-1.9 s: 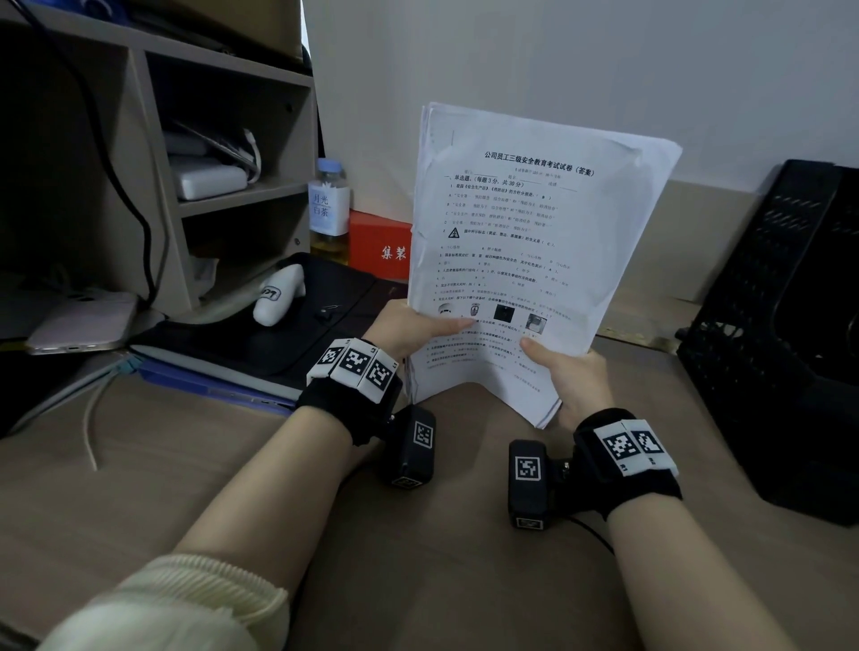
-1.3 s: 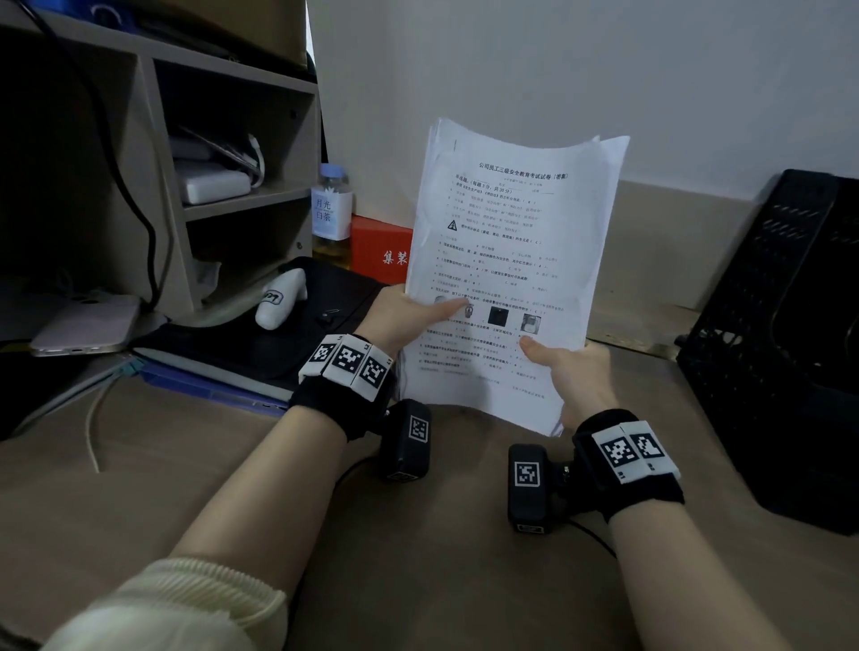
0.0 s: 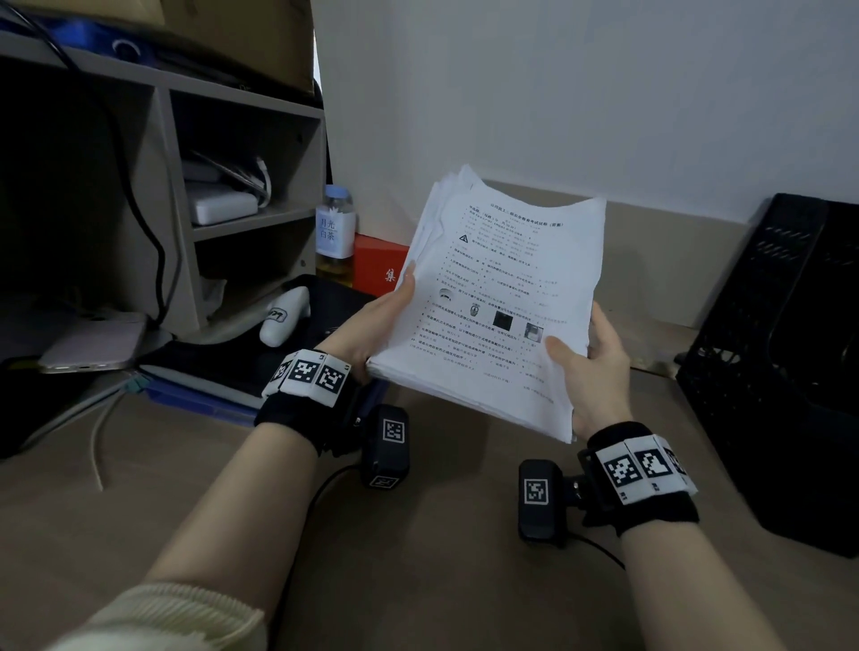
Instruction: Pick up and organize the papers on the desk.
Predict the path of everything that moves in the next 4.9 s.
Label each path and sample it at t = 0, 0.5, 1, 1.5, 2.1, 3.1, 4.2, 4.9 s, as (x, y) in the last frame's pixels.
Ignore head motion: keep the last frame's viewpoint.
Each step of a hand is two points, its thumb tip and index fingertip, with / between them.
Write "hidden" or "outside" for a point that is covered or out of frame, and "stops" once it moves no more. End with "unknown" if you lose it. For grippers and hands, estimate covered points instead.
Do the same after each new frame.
stack of white papers: (491, 306) (482, 310) (465, 316) (453, 307) (450, 306) (478, 234) (471, 252) (470, 256)
exam paper with small pictures: (499, 302) (495, 302) (543, 266) (578, 272) (578, 271) (500, 370) (476, 372) (479, 378)
instruction sheet with bold headings: hidden hidden (445, 227) (460, 293) (457, 292) (480, 225) (473, 244) (473, 248)
left hand: (423, 265)/(425, 285) (419, 266)/(414, 296) (424, 274)/(426, 298) (442, 324)/(447, 310) (437, 316)/(443, 304) (419, 278)/(428, 261) (421, 292)/(428, 271) (422, 296)/(427, 273)
right hand: (549, 341)/(571, 292) (554, 329)/(559, 314) (583, 325)/(577, 334) (603, 329)/(599, 336) (601, 330)/(596, 333) (557, 368)/(559, 378) (521, 413)/(540, 385) (520, 430)/(535, 399)

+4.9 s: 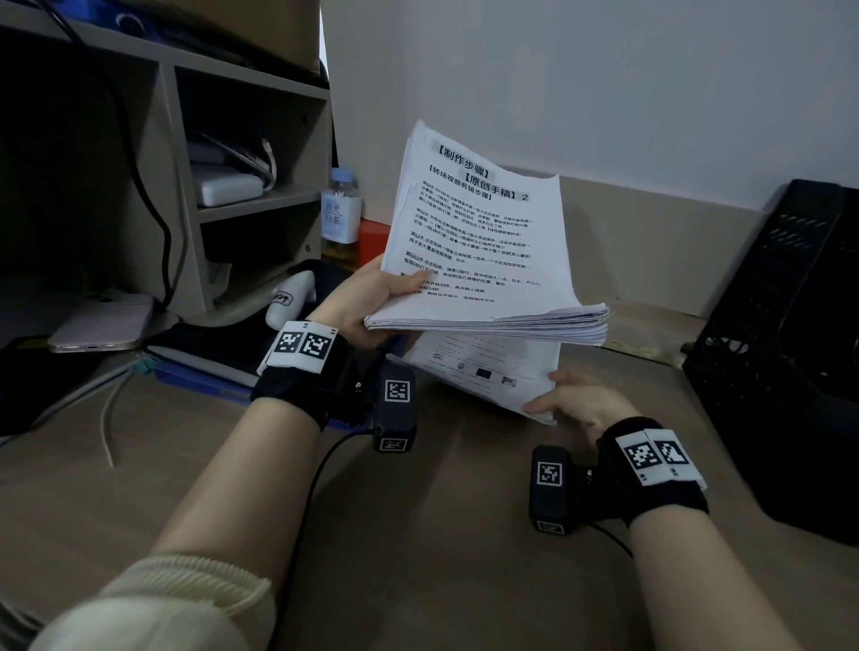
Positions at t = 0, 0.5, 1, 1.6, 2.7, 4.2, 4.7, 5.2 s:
stack of white papers: (479, 242) (481, 250) (478, 276) (481, 280) (478, 276) (471, 275) (456, 268) (468, 256)
instruction sheet with bold headings: (482, 234) (484, 242) (482, 267) (487, 276) (483, 272) (520, 249) (536, 257) (606, 265)
notes with pink and green highlights: hidden hidden hidden hidden hidden (429, 193) (435, 244) (473, 250)
left hand: (430, 281)/(435, 258) (431, 289)/(439, 265) (433, 305)/(437, 285) (426, 250)/(438, 269) (408, 248)/(426, 272) (413, 248)/(437, 269) (403, 246)/(418, 260) (394, 244)/(413, 261)
right hand: (526, 417)/(541, 386) (526, 405)/(537, 386) (554, 326)/(543, 350) (537, 339)/(536, 324) (541, 339)/(550, 292) (585, 316)/(583, 314) (597, 322)/(620, 307) (636, 336)/(633, 345)

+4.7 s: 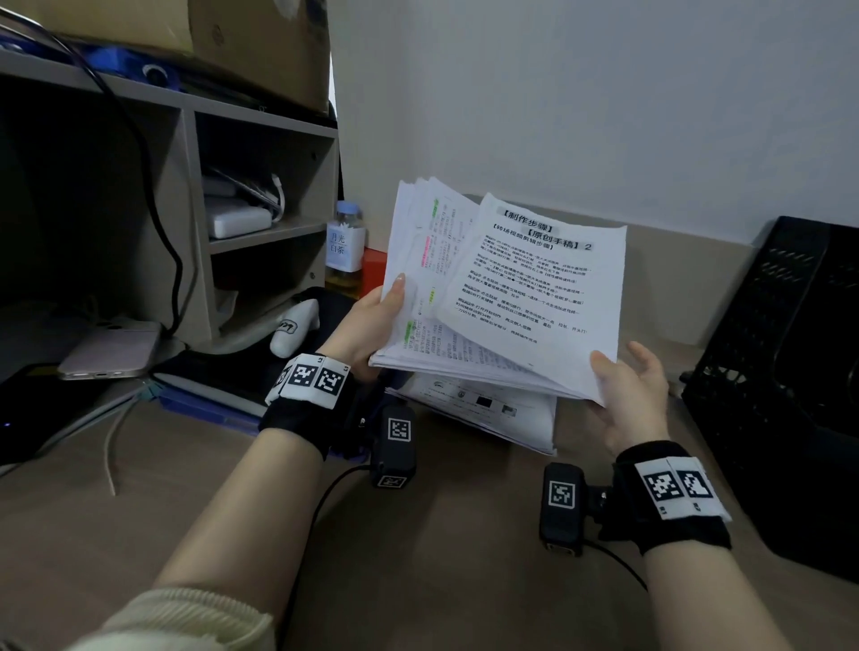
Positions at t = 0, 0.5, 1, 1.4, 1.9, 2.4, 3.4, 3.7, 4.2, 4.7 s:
stack of white papers: (456, 298) (468, 286) (480, 255) (489, 258) (491, 261) (490, 261) (486, 309) (490, 308) (487, 317) (486, 319)
instruction sheet with bold headings: (534, 289) (602, 298) (619, 332) (499, 380) (492, 394) (486, 395) (488, 417) stops
notes with pink and green highlights: (436, 275) (473, 281) (485, 252) (493, 254) (496, 258) (494, 259) (491, 304) (496, 303) (532, 305) (545, 294)
left hand: (405, 277)/(419, 290) (396, 275)/(415, 290) (388, 270)/(414, 270) (395, 267)/(421, 273) (398, 267)/(422, 274) (399, 267)/(423, 275) (409, 291)/(426, 302) (410, 292)/(429, 304) (422, 294)/(437, 311) (423, 289)/(446, 307)
right hand: (595, 352)/(617, 337) (633, 366)/(630, 376) (632, 384)/(628, 385) (564, 399)/(552, 393) (541, 443)/(540, 441) (494, 448)/(482, 433) (569, 339)/(550, 319) (568, 343)/(558, 329) (603, 355)/(608, 372) (621, 342)/(616, 357)

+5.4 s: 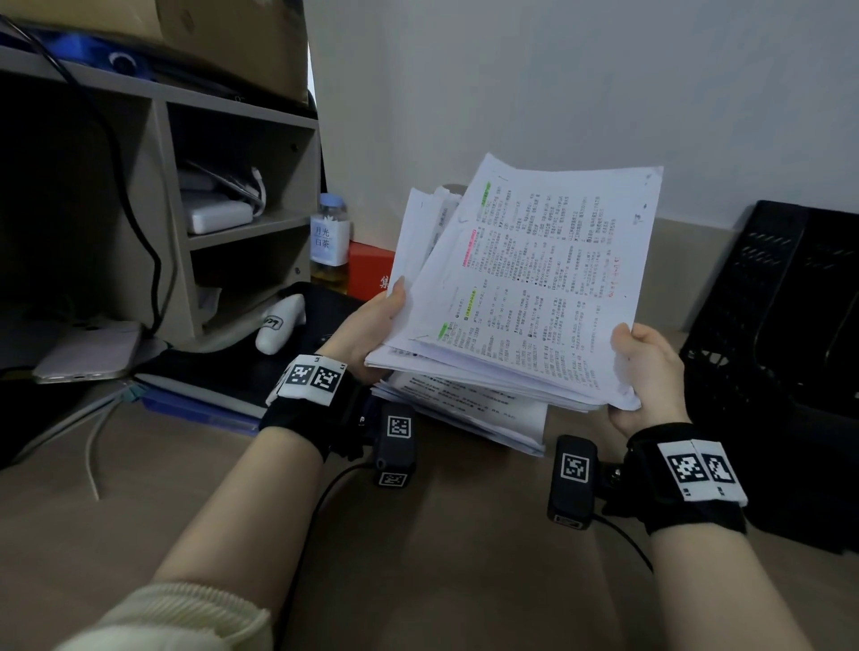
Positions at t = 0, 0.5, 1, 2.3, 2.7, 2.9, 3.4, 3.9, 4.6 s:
stack of white papers: (472, 309) (471, 306) (454, 299) (455, 293) (463, 298) (459, 282) (475, 267) (500, 283) (516, 303)
notes with pink and green highlights: (540, 279) (515, 285) (540, 282) (492, 298) (532, 303) (578, 308) (604, 407) (599, 459) (599, 459)
dense notes with yellow highlights: hidden (440, 226) (440, 256) (423, 243) (441, 279) (460, 279) (482, 266) (508, 282) (524, 305)
left hand: (406, 282)/(431, 296) (402, 283)/(430, 292) (404, 279)/(423, 291) (402, 279)/(413, 294) (415, 282)/(431, 301) (406, 280)/(418, 295) (404, 276)/(419, 285) (427, 280)/(441, 294) (446, 287)/(459, 303)
right hand: (612, 327)/(606, 329) (585, 325)/(577, 322) (609, 324)/(607, 318) (569, 350)/(564, 373) (621, 386)/(605, 369) (665, 407)/(658, 393) (727, 466)/(714, 465) (669, 390)/(662, 400) (597, 370)/(596, 345)

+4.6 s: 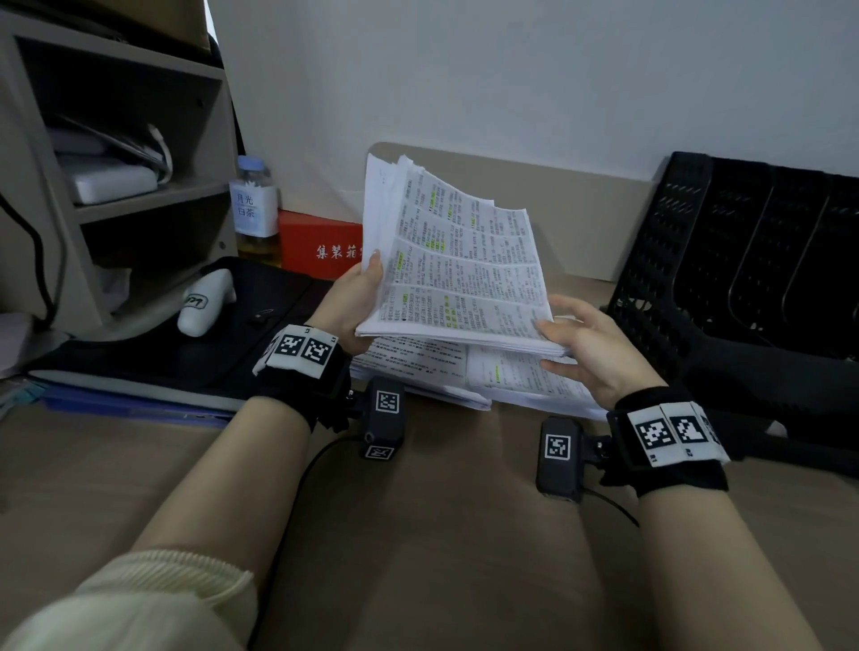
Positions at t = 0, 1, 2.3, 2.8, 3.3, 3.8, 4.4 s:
stack of white papers: (456, 262) (433, 263) (467, 271) (466, 269) (477, 264) (431, 261) (468, 232)
dense notes with yellow highlights: (463, 262) (523, 245) (537, 384) stops
sheet with dense black text: hidden (417, 256) (473, 269) (470, 267) (484, 263) (551, 244) (544, 342)
left hand: (384, 250)/(400, 267) (387, 251)/(409, 266) (392, 254)/(409, 271) (391, 250)/(405, 266) (397, 251)/(418, 261) (392, 246)/(408, 260) (386, 233)/(402, 250)
right hand: (536, 321)/(535, 298) (583, 301)/(570, 294) (568, 301)/(547, 308) (549, 308)/(532, 291) (557, 316)/(556, 319) (597, 318)/(601, 325) (620, 375)/(621, 375)

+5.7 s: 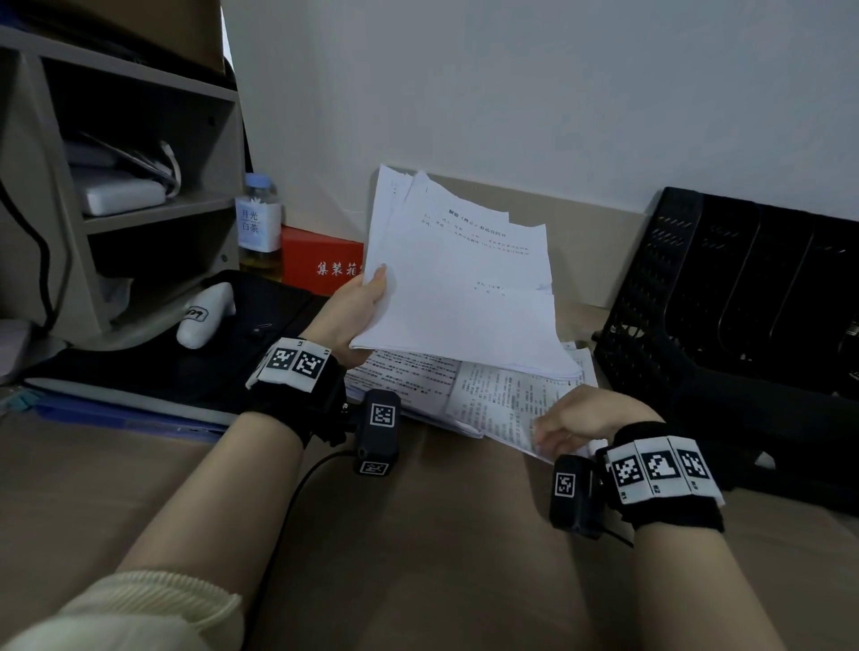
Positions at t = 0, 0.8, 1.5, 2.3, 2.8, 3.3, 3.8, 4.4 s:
stack of white papers: (459, 279) (438, 297) (400, 306) (401, 313) (395, 317) stops
sheet with dense black text: (510, 400) (586, 388) stops
left hand: (385, 265)/(389, 278) (369, 278)/(383, 295) (315, 295)/(337, 307) (297, 311)/(322, 319) (297, 308)/(320, 321) (290, 314)/(313, 324) stops
right hand: (538, 442)/(541, 444) (524, 324)/(521, 318) (489, 340)/(478, 341) (494, 350)/(500, 359) (485, 343)/(487, 351) (486, 350)/(485, 337) (490, 343)/(489, 348) (508, 315)/(483, 343)

